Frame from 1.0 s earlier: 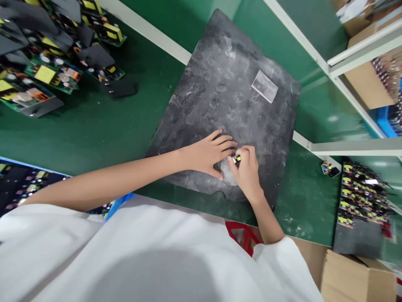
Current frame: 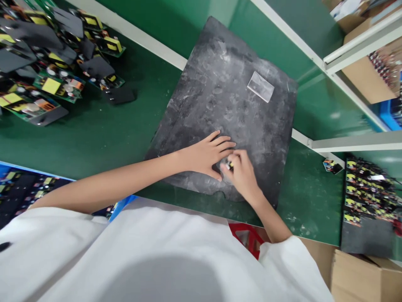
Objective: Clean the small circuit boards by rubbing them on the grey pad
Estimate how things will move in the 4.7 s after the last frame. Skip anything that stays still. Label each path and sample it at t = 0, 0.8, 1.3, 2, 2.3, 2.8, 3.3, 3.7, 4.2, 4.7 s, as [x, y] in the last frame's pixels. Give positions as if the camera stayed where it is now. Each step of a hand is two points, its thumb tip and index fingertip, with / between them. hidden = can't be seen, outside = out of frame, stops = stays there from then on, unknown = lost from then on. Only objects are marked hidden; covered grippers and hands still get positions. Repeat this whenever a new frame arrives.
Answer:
small green circuit board with yellow transformer: [230, 166] [230, 164] [224, 174] [230, 166] [228, 169] [225, 173] [227, 166] stops

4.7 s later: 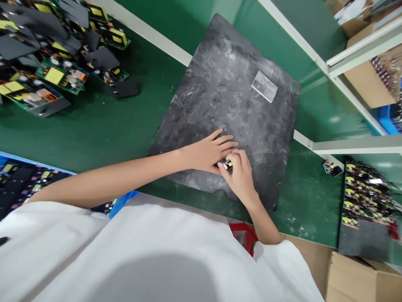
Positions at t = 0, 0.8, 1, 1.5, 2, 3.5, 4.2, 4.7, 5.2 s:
small green circuit board with yellow transformer: [228, 164] [228, 164] [234, 158] [228, 170] [233, 166] [229, 170] [230, 168] [229, 173] [237, 160]
right hand: [220, 164]/[224, 161] [221, 164]/[224, 160] [223, 162]/[226, 158] [224, 165]/[227, 161] [224, 166]/[227, 162] [221, 169]/[224, 165] [228, 161]/[230, 159] stops

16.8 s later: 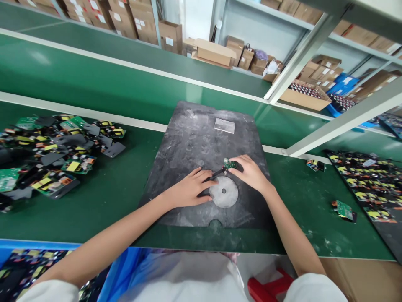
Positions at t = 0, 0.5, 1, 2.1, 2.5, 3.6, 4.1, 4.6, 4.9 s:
small green circuit board with black flap: [230, 164] [235, 160] [234, 161] [217, 163] [226, 169] [217, 166] [220, 166] [227, 167] [223, 172]
right hand: [230, 169]/[228, 162] [236, 164]/[235, 155] [229, 167]/[231, 154] [216, 164]/[211, 155] [225, 172]/[223, 165] [211, 171]/[220, 156] [222, 170]/[218, 164] [234, 171]/[226, 169] [220, 170]/[221, 171]

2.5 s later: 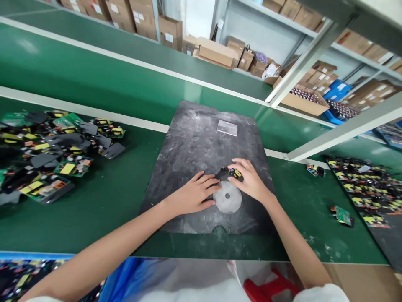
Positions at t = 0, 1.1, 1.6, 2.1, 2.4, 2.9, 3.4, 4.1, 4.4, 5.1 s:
small green circuit board with black flap: [233, 174] [224, 170] [226, 170] [235, 172] [229, 176] [231, 172] [242, 186] [235, 195] [238, 188] [241, 186]
left hand: [215, 202]/[222, 189] [215, 202]/[222, 190] [215, 202]/[222, 189] [215, 202]/[222, 188] [215, 201]/[222, 188] [215, 202]/[222, 189] [218, 209]/[223, 182] [225, 210]/[232, 180] [225, 212]/[232, 180] unknown
right hand: [229, 176]/[228, 169] [215, 174]/[224, 159] [226, 173]/[222, 167] [239, 175]/[230, 173] [224, 174]/[225, 175] [225, 172]/[230, 169] [237, 188]/[238, 182] [229, 195]/[229, 192] [234, 188]/[233, 186] [233, 187]/[235, 185]

